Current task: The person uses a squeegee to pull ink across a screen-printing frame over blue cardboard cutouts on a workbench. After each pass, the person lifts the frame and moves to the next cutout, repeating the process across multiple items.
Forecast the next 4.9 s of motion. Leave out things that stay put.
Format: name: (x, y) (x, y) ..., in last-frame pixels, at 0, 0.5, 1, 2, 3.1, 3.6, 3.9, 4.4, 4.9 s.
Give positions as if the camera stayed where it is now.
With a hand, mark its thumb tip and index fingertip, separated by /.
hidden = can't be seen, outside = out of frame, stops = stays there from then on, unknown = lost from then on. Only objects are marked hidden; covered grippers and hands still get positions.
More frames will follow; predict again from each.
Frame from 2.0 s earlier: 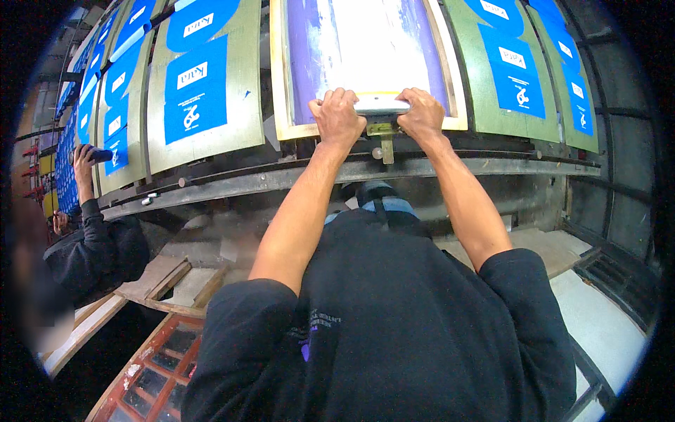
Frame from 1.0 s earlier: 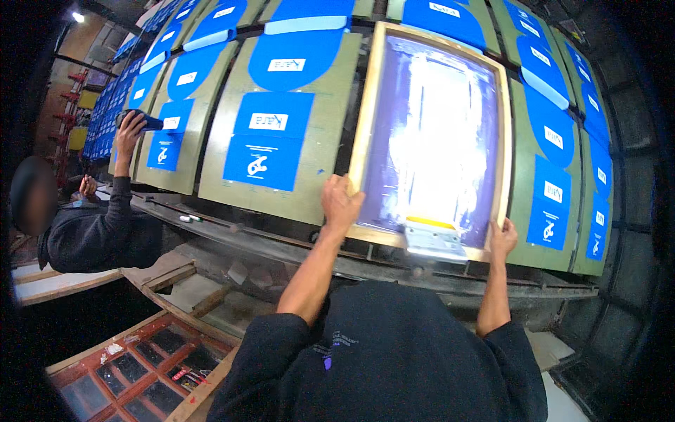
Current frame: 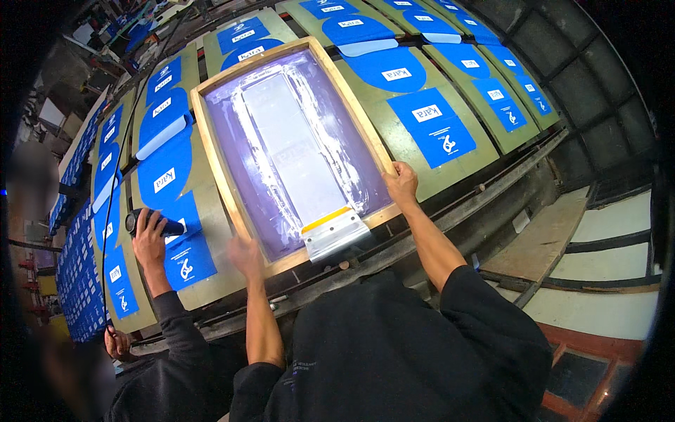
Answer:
wooden screen-printing frame with purple mesh: (292, 150) (299, 164) stops
metal-handled squeegee with yellow blade: (335, 234) (340, 236) (343, 237) (330, 229) (270, 93) (276, 105) (287, 131) (317, 195) (338, 236)
left hand: (252, 239)/(242, 234) (258, 243)/(246, 236) (264, 245)/(247, 236) (311, 248)/(310, 237) (252, 101)/(250, 97) (257, 114)/(257, 111) (269, 143)/(267, 138) (299, 212)/(296, 202) (318, 252)/(315, 242)
right hand: (383, 173)/(391, 166) (385, 179)/(393, 174) (386, 181)/(394, 173) (357, 224)/(347, 219) (287, 88)/(282, 83) (292, 99)/(288, 96) (306, 124)/(301, 122) (340, 188)/(333, 185) (363, 228)/(354, 223)

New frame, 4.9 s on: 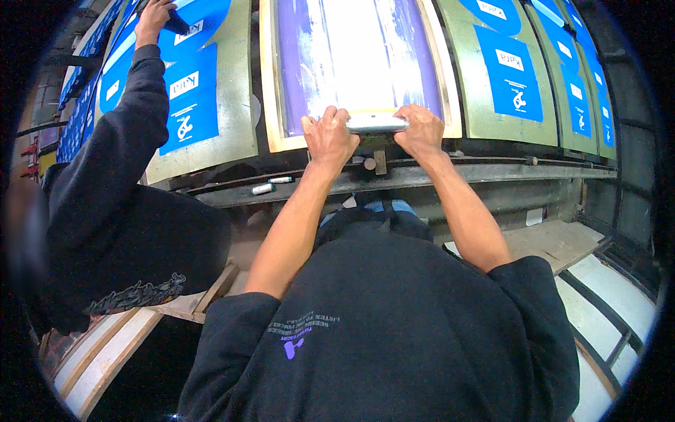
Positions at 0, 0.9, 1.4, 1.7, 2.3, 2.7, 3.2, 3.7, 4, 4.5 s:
wooden screen-printing frame with purple mesh: (359, 44) (359, 44) (359, 44) (359, 44) (359, 44) (359, 44) (359, 44) (353, 38) (354, 39) (256, 39)
metal-handled squeegee with yellow blade: (374, 122) outside outside outside (356, 20) (367, 78) (373, 124) (375, 128) (379, 130) (244, 145)
left hand: (345, 133)/(345, 120) outside outside outside (328, 24)/(329, 19) (337, 88)/(338, 77) (344, 137)/(345, 123) (289, 100)/(260, 95) (277, 110)/(264, 100) (172, 127)/(165, 119)
right hand: (405, 125)/(398, 116) outside outside outside (383, 21)/(377, 16) (397, 82)/(389, 73) (404, 129)/(398, 119) (433, 98)/(447, 86) (445, 100)/(458, 94) (331, 94)/(347, 86)

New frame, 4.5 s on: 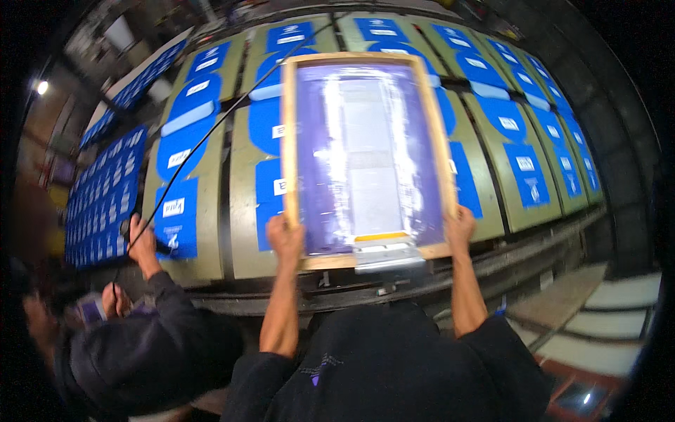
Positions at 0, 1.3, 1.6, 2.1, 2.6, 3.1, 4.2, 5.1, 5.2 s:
wooden screen-printing frame with purple mesh: (368, 156) (303, 178) (300, 180) stops
metal-handled squeegee with yellow blade: (386, 252) (307, 257) (304, 261) (307, 268) (307, 268) (307, 268) (307, 268) (307, 268) (310, 276)
left hand: (302, 226)/(291, 216) (238, 239)/(230, 229) (239, 237)/(230, 231) (406, 261)/(400, 249) (468, 255)/(450, 258) (464, 257)/(449, 262) (452, 258)/(438, 259) (312, 316)/(295, 302) (301, 307)/(285, 287)
right hand: (446, 212)/(455, 206) (370, 221)/(379, 213) (369, 225)/(381, 214) (517, 243)/(527, 238) (569, 223)/(564, 228) (569, 224)/(566, 229) (563, 216)/(565, 221) (353, 300)/(351, 274) (328, 305)/(322, 280)

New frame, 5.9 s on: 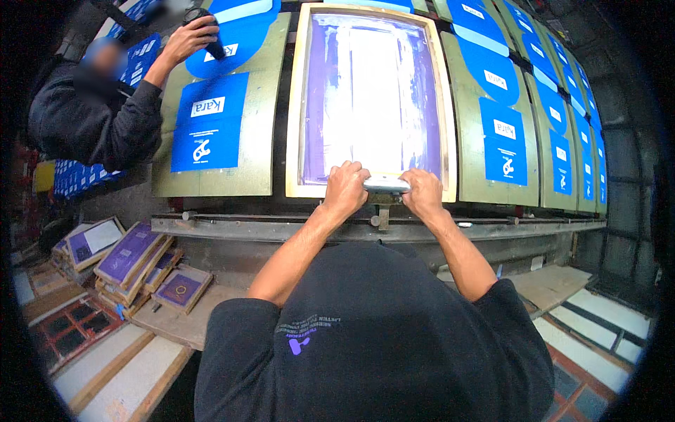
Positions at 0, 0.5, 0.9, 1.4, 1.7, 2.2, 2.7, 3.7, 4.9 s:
metal-handled squeegee with yellow blade: (384, 184) (425, 111) (423, 103) (417, 113) (410, 76) (341, 28) (355, 36) (371, 36) (379, 87)
left hand: (357, 186)/(365, 175) (353, 101)/(350, 73) (253, 197)/(239, 183) (259, 208)/(237, 196) (257, 209)/(239, 199) (257, 213)/(240, 205) (258, 213)/(239, 205) (360, 32)/(362, 25) (355, 89)/(360, 82)
right hand: (408, 187)/(403, 177) (422, 115)/(428, 106) (417, 105)/(431, 98) (413, 115)/(422, 111) (414, 81)/(411, 71) (346, 10)/(336, 10) (361, 24)/(354, 21) (385, 37)/(378, 31) (402, 90)/(399, 86)

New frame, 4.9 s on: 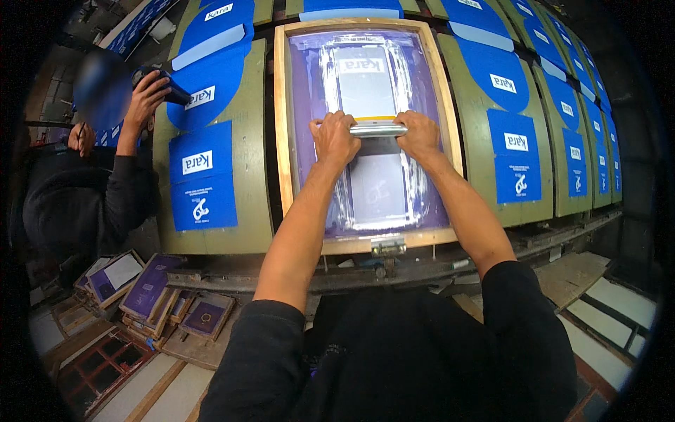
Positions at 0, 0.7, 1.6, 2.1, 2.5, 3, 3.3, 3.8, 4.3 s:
wooden screen-printing frame with purple mesh: (368, 132) (368, 132) (369, 132) (373, 124) (281, 117) (351, 114) (377, 119) (372, 131) (371, 133)
metal-handled squeegee with yellow blade: (376, 127) (386, 228) (385, 239) (391, 243) (273, 253) (374, 237) (401, 230) (385, 235) (385, 237)
left hand: (348, 137)/(353, 128) (360, 240)/(362, 232) (294, 214)/(273, 205) (289, 216)/(280, 206) (194, 222)/(186, 212) (272, 213)/(263, 199) (307, 199)/(298, 187) (296, 206)/(286, 194) (295, 210)/(280, 194)
right hand: (401, 130)/(397, 125) (411, 233)/(406, 228) (453, 194)/(471, 182) (454, 196)/(462, 189) (363, 205)/(375, 195) (444, 183)/(454, 175) (465, 179)/(472, 173) (452, 189)/(462, 183) (450, 199)/(460, 192)

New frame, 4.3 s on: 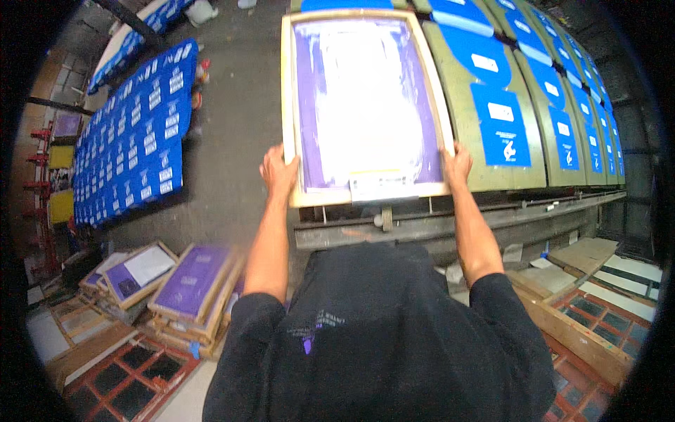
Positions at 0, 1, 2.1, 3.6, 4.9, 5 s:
metal-handled squeegee with yellow blade: (382, 186) (385, 175) (356, 19) (376, 137) (379, 184) (378, 184)
left hand: (296, 162)/(282, 148) (357, 178)/(359, 167) (334, 24)/(337, 16) (347, 143)/(351, 133) (302, 161)/(286, 156) (303, 165)/(293, 158)
right hand: (441, 153)/(451, 148) (413, 173)/(406, 163) (376, 22)/(372, 16) (400, 139)/(393, 131) (440, 153)/(458, 144) (438, 156)/(454, 146)

